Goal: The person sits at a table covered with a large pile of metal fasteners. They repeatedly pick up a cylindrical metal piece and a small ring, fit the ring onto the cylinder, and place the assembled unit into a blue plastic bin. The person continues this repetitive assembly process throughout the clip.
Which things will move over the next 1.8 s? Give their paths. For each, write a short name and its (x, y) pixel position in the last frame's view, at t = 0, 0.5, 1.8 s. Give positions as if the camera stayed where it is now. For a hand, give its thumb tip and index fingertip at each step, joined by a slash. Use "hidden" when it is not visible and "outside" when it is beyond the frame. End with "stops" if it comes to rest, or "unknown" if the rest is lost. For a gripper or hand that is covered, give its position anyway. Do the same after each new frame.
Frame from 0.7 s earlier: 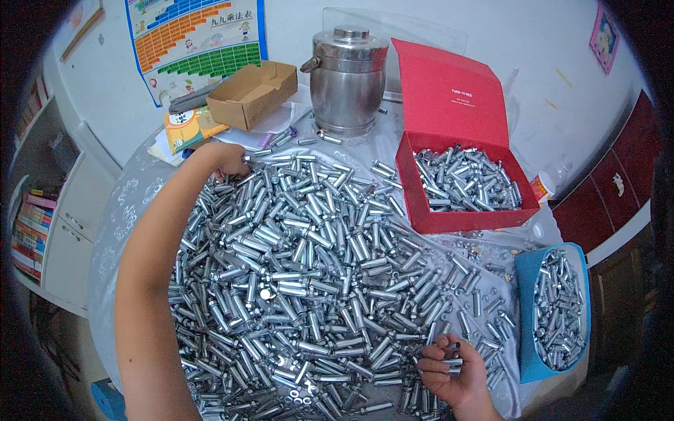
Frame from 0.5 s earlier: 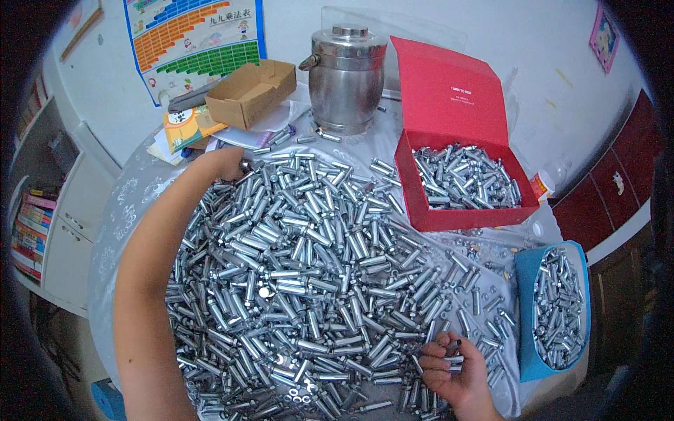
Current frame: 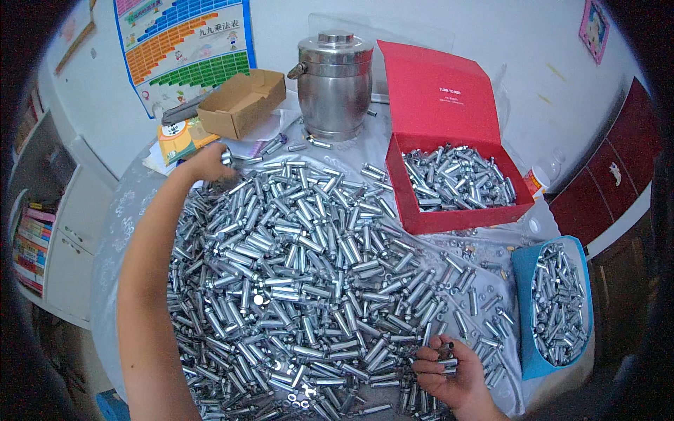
handful of metal bolts: (226, 158) (215, 169) hidden
left hand: (230, 173)/(229, 155) (212, 183)/(212, 171) (256, 170)/(245, 167)

